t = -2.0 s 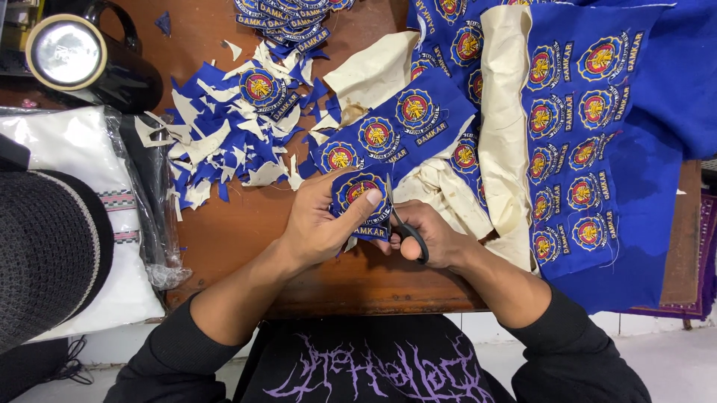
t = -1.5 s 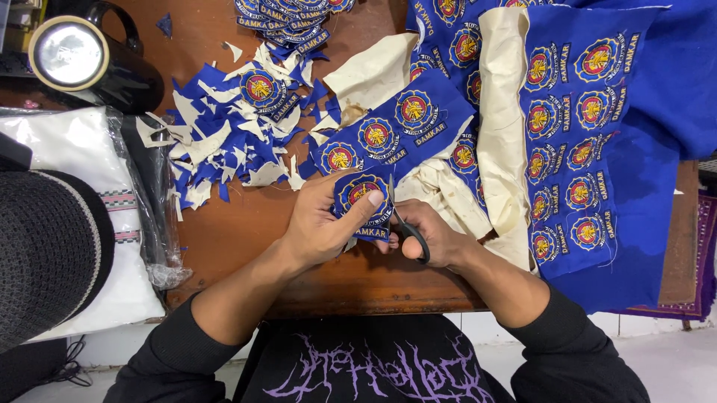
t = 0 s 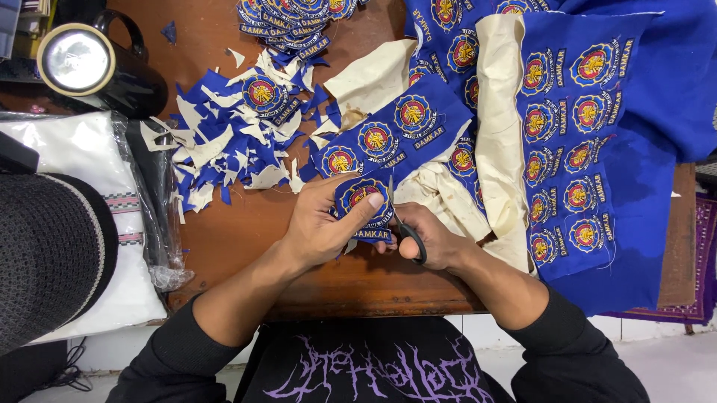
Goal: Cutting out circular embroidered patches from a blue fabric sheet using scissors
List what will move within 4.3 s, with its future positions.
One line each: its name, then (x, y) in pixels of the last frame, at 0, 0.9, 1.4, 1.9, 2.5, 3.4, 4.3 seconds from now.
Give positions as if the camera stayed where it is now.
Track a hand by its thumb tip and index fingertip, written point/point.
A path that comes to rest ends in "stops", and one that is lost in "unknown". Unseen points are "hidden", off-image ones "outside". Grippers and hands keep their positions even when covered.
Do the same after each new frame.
left hand: (375, 194)/(373, 212) (383, 199)/(381, 218) (374, 197)/(374, 215) (384, 202)/(384, 218) (384, 200)/(386, 214) (382, 196)/(390, 201) (372, 197)/(379, 197)
right hand: (410, 254)/(383, 249) (412, 254)/(382, 249) (409, 256)/(380, 251) (409, 253)/(381, 249) (405, 253)/(379, 249) (389, 243)/(383, 249) (378, 242)/(382, 236)

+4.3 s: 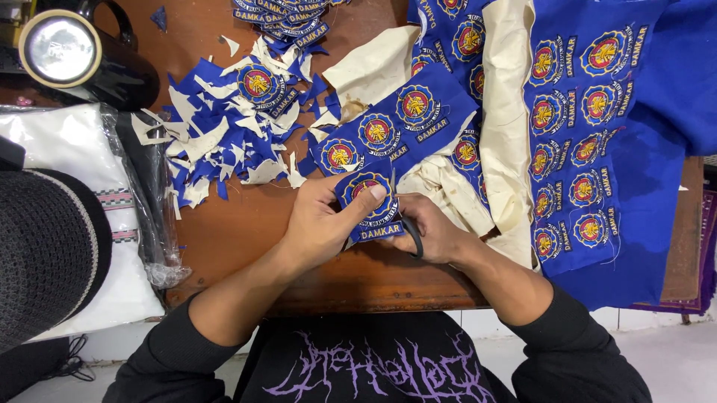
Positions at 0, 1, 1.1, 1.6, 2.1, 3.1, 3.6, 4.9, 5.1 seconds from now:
left hand: (374, 193)/(381, 193) (369, 191)/(378, 198) (372, 194)/(378, 204) (371, 197)/(378, 204) (378, 198)/(382, 209) (374, 200)/(381, 207) (375, 200)/(375, 219) (374, 193)/(376, 201) (372, 183)/(374, 188)
right hand: (380, 239)/(384, 233) (380, 237)/(389, 241) (379, 238)/(387, 243) (382, 246)/(386, 240) (394, 254)/(382, 240) (386, 248)/(375, 236) (381, 249)/(375, 238) (377, 230)/(383, 244) (376, 225)/(385, 244)

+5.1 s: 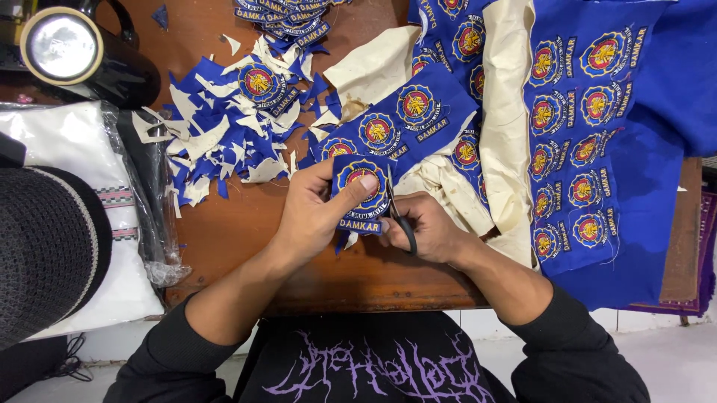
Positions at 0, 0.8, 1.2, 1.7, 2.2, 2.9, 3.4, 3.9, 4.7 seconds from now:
blue embroidered DAMKAR patch: (361, 191) (356, 182) (351, 162) (349, 173) (353, 178) (356, 180) (355, 178) (351, 174) (332, 167)
left hand: (373, 181)/(375, 186) (373, 184)/(369, 166) (370, 168)/(365, 175) (372, 175)/(368, 189) (372, 182)/(370, 191) (376, 187)/(376, 193) (379, 183)/(377, 194) (378, 181)/(375, 191) (360, 166)/(360, 156)
right hand: (377, 224)/(385, 242) (372, 214)/(382, 236) (370, 220)/(384, 244) (373, 229)/(382, 247) (383, 232)/(382, 245) (407, 241)/(387, 246) (404, 239)/(386, 246) (398, 240)/(390, 250) (391, 246)/(400, 246)

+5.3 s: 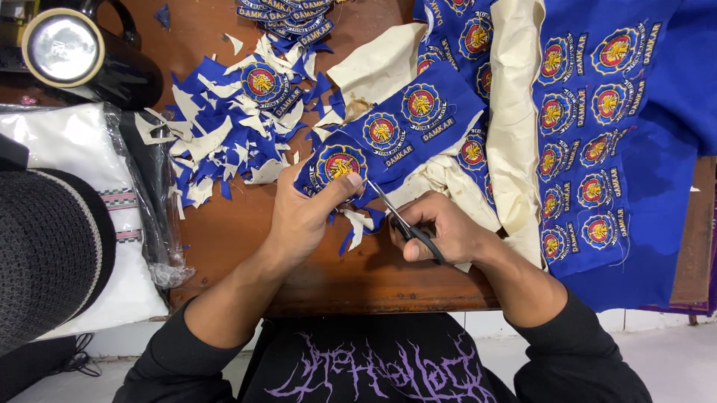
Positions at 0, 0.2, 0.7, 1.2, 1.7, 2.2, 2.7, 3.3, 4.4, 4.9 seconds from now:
blue embroidered DAMKAR patch: (335, 169) (337, 169) (355, 180) (359, 187) (358, 186) (357, 185) (358, 184) (359, 185) (360, 191) (359, 193)
left hand: (359, 178)/(359, 175) (361, 179)/(361, 179) (379, 195)/(378, 187) (382, 197)/(386, 185) (383, 192)/(384, 192) (380, 188)/(381, 192) (381, 186)/(382, 188) (379, 190)/(382, 190) (378, 191)/(383, 191) (380, 195)/(383, 203)
right hand: (397, 256)/(414, 254) (398, 255)/(412, 254) (398, 254)/(411, 257) (416, 253)/(397, 257) (415, 256)/(393, 257) (414, 255)/(386, 257) (405, 255)/(382, 251) (401, 251)/(378, 249) (399, 252)/(382, 252) (427, 265)/(385, 261)

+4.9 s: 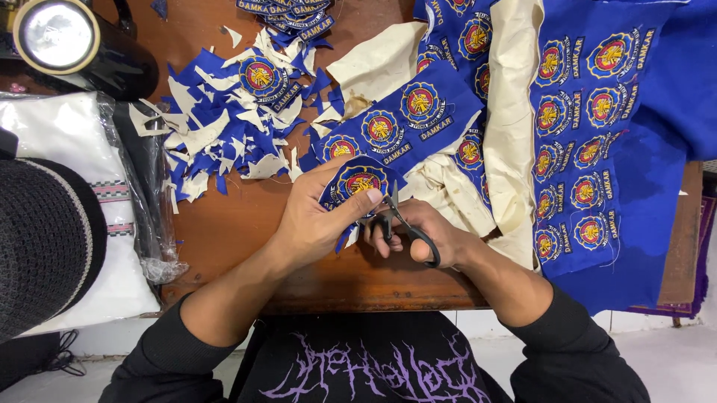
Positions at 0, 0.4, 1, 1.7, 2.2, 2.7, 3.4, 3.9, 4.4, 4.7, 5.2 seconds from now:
left hand: (379, 190)/(382, 199) (381, 195)/(382, 203) (381, 190)/(383, 204) (381, 191)/(386, 203) (382, 191)/(387, 205) (380, 193)/(387, 203) (382, 193)/(389, 201) (374, 184)/(369, 196) (372, 184)/(367, 201) stops
right hand: (425, 260)/(382, 257) (422, 260)/(380, 254) (415, 260)/(380, 250) (403, 256)/(386, 246) (404, 254)/(387, 247) (398, 253)/(385, 246) (395, 248)/(389, 244) (395, 246)/(393, 245) (395, 245)/(388, 245) stops

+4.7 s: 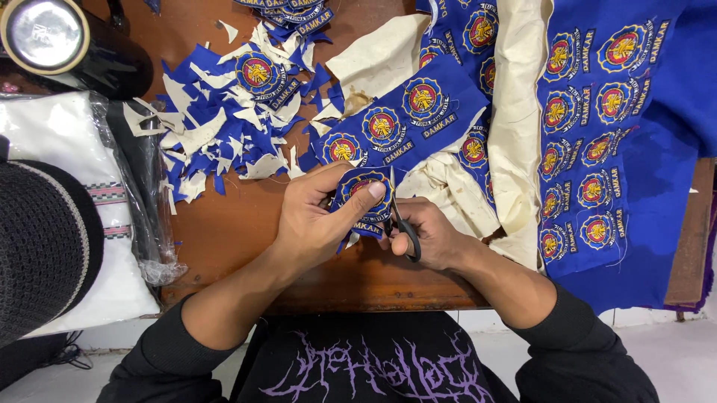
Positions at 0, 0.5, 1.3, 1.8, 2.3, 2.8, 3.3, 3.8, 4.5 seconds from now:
left hand: (370, 187)/(366, 205) (369, 187)/(365, 207) (379, 191)/(373, 207) (374, 192)/(370, 207) (375, 192)/(376, 192) (376, 192)/(376, 192) (374, 194)/(378, 192) (367, 191)/(375, 180) (372, 193)/(375, 180)
right hand: (397, 249)/(388, 246) (394, 247)/(386, 245) (402, 254)/(392, 247) (397, 253)/(392, 245) (397, 254)/(391, 248) (407, 259)/(390, 249) stops

